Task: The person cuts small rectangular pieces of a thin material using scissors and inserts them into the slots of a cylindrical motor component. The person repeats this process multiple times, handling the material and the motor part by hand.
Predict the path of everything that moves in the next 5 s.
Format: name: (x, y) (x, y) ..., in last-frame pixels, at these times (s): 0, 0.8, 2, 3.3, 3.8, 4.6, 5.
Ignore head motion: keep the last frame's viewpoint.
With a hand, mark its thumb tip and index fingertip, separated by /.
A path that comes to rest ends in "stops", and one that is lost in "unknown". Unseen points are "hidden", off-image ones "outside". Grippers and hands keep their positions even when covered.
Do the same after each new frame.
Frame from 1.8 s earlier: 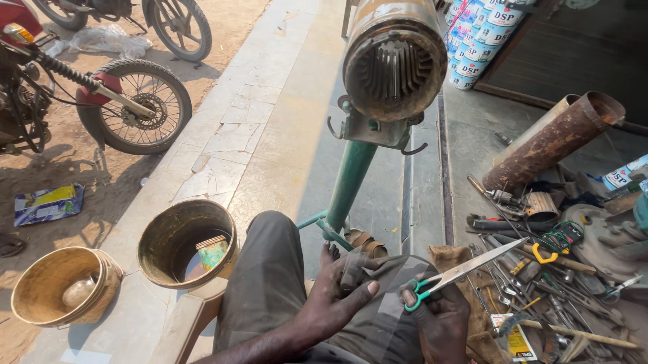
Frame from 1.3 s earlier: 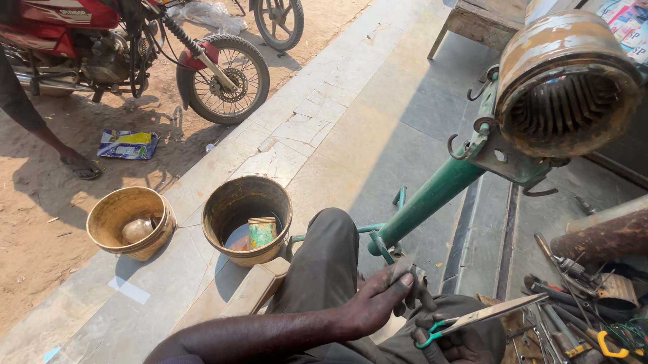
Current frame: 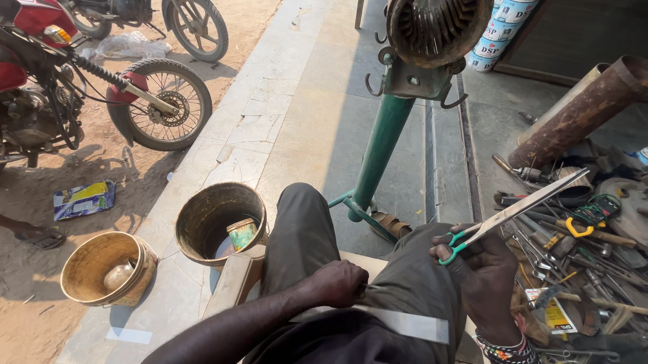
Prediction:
green-handled scissors: (486, 226) (412, 293) (411, 300) (427, 284) (441, 278) (438, 282) (452, 273)
translucent plastic film strip: hidden (349, 172) (387, 211) (410, 256) (419, 276) (410, 235) (393, 223)
left hand: (361, 293)/(357, 288) (383, 196)/(384, 163) (402, 249)/(413, 174) (426, 298)/(447, 207) (428, 313)/(460, 227) (431, 274)/(442, 218) (424, 255)/(433, 203)
right hand: (442, 245)/(454, 227) (402, 344)/(397, 306) (392, 345)/(396, 318) (401, 322)/(416, 301) (414, 315)/(421, 289) (412, 320)/(424, 294) (418, 314)/(426, 291)

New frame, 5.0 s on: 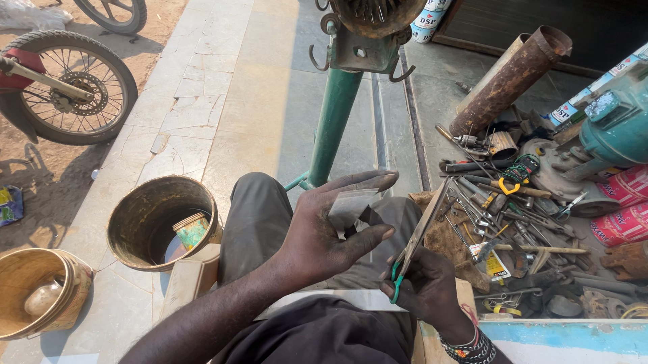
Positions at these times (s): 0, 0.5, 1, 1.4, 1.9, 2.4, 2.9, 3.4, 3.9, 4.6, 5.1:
green-handled scissors: (413, 246) (345, 319) (364, 323) stops
translucent plastic film strip: (352, 205) (331, 166) (353, 170) (340, 168) (358, 189) (350, 174) (348, 180) (373, 203) (344, 194) (334, 178) (289, 142)
small translucent film piece: hidden hidden (378, 167) (373, 210) (375, 204) (383, 189) (380, 180) (399, 194) (376, 193) (377, 234) (332, 185)
left hand: (386, 234)/(392, 180) (360, 183)/(363, 165) (377, 182)/(377, 177) (370, 185)/(369, 187) (371, 199)/(367, 200) (376, 181)/(369, 177) (365, 183)/(370, 166) (368, 205)/(377, 185) (364, 188)/(364, 178) (343, 176)/(337, 164) (332, 148)/(332, 128)
right hand: (384, 289)/(389, 265) (407, 331)/(396, 317) (384, 188)/(386, 174) (385, 192)/(387, 178) (380, 200)/(377, 188) (388, 197)/(394, 185) (383, 187)/(394, 165) (382, 199)/(391, 190) (385, 194)/(388, 187) (403, 185)/(410, 181) (359, 249)/(358, 237)

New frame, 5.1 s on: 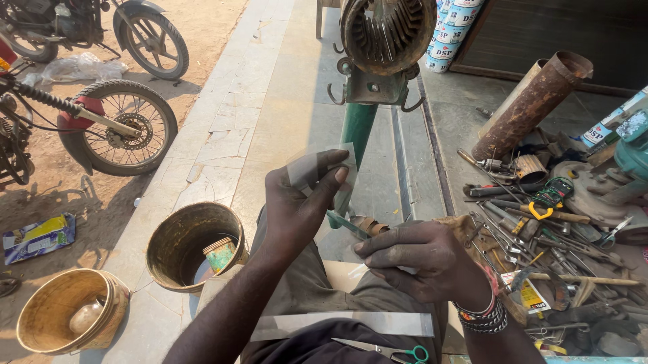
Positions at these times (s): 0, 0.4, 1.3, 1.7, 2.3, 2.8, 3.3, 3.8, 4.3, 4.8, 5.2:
translucent plastic film strip: (307, 168) (358, 196) (370, 206) (346, 192) (360, 199) (387, 224) (367, 215) (373, 207) (359, 195) (359, 252) (363, 217)
small translucent film piece: (347, 207) (389, 207) (389, 224) (391, 219) (386, 200) (414, 215) (390, 212) (384, 224) (387, 264) (407, 265) (409, 252)
left hand: (347, 172)/(347, 153) (385, 209)/(384, 203) (384, 214)/(385, 204) (379, 203)/(378, 202) (379, 204)/(379, 190) (376, 226)/(384, 205) (366, 217)/(375, 196) (381, 210)/(383, 202) (360, 199)/(354, 193) (356, 249)/(388, 238) (349, 212)/(375, 205)
right hand: (375, 270)/(374, 259) (396, 206)/(397, 197) (393, 216)/(394, 209) (417, 209)/(416, 202) (395, 207)/(399, 189) (385, 223)/(398, 210) (395, 215)/(397, 207) (393, 210)/(392, 201) (426, 212)/(431, 209) (387, 230)/(387, 224) (367, 226)/(375, 193)

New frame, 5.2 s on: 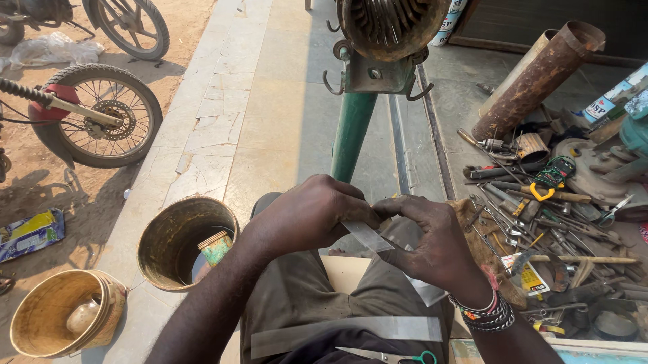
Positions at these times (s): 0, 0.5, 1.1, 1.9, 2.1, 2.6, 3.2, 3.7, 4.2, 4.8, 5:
translucent plastic film strip: (367, 236) (355, 50) (412, 54) (403, 62) (403, 64) (395, 64) (375, 65) (373, 56) (386, 56) (373, 53) (332, 88)
small translucent film piece: (417, 275) (423, 108) (424, 102) (425, 95) hidden hidden hidden hidden hidden hidden hidden
left hand: (351, 230)/(379, 223) (367, 70)/outside (399, 77)/(411, 7) (417, 95)/(409, 16) (416, 98)/(412, 15) (389, 93)/(405, 16) (370, 89)/(394, 13) (371, 78)/(391, 7) (371, 79)/(401, 11) (359, 74)/(386, 9) (337, 97)/(355, 77)
right hand: (371, 246)/(378, 208) (426, 119)/(439, 107) (406, 90)/(415, 68) (428, 118)/(444, 93) (420, 93)/(428, 77) (419, 101)/(421, 79) (411, 104)/(409, 88) (393, 131)/(402, 95) (395, 135)/(401, 94) (393, 137)/(395, 93) (388, 153)/(396, 110)

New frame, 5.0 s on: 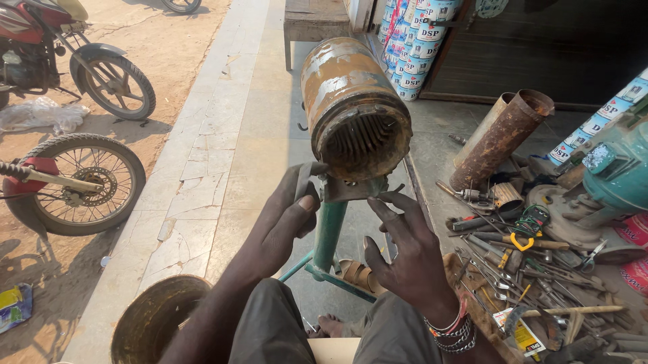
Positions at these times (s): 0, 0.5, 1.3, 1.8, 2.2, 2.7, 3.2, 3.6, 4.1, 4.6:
translucent plastic film strip: (306, 182) (327, 252) (328, 253) (314, 254) (331, 258) (348, 275) (331, 276) (325, 264) (345, 270) (307, 240)
small translucent film piece: hidden (360, 266) (354, 270) (343, 284) (349, 264) (369, 268) (367, 265) (350, 269) (362, 278) (335, 262)
left hand: (311, 194)/(329, 166) (352, 256)/(346, 258) (349, 259)/(350, 257) (333, 253)/(334, 247) (348, 260)/(345, 242) (340, 278)/(349, 254) (326, 280)/(331, 251) (341, 272)/(342, 255) (352, 286)/(347, 253) (336, 245)/(341, 229)
right hand: (368, 237)/(373, 196) (370, 255)/(371, 246) (365, 267)/(365, 254) (378, 265)/(376, 257) (355, 267)/(362, 249) (362, 270)/(362, 253) (383, 261)/(383, 254) (363, 268)/(364, 262) (362, 269)/(369, 263) (360, 299)/(362, 295)

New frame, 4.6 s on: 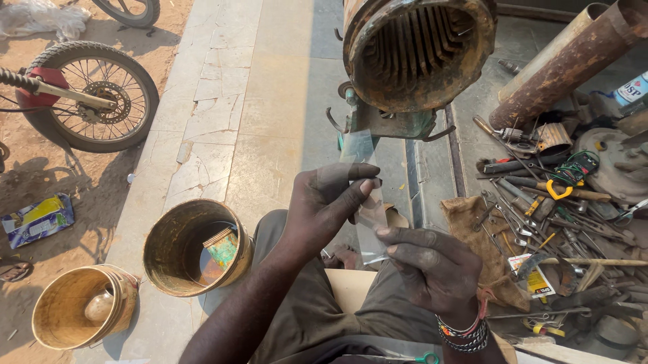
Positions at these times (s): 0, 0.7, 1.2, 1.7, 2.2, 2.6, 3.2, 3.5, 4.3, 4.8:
translucent plastic film strip: (334, 179) (343, 205) (342, 194) (372, 218) (361, 204) (371, 214) hidden hidden (375, 255) (360, 241)
small translucent film piece: (367, 207) (370, 217) (380, 238) (387, 228) (391, 215) (406, 209) hidden hidden (403, 251) (440, 278)
left hand: (369, 189)/(375, 169) (368, 216)/(370, 205) (372, 211)/(375, 211) (380, 229)/(383, 220) (381, 213)/(381, 203) (379, 212)/(384, 198) (418, 227)/(422, 211) (411, 216)/(412, 200) (393, 259)/(394, 239) (377, 244)/(380, 227)
right hand: (392, 251)/(396, 246) (380, 221)/(383, 209) (388, 221)/(392, 209) (389, 230)/(389, 219) (400, 227)/(407, 209) (407, 214)/(416, 197) (395, 199)/(397, 186) (385, 200)/(386, 190) (407, 247)/(410, 240) (452, 246)/(448, 241)

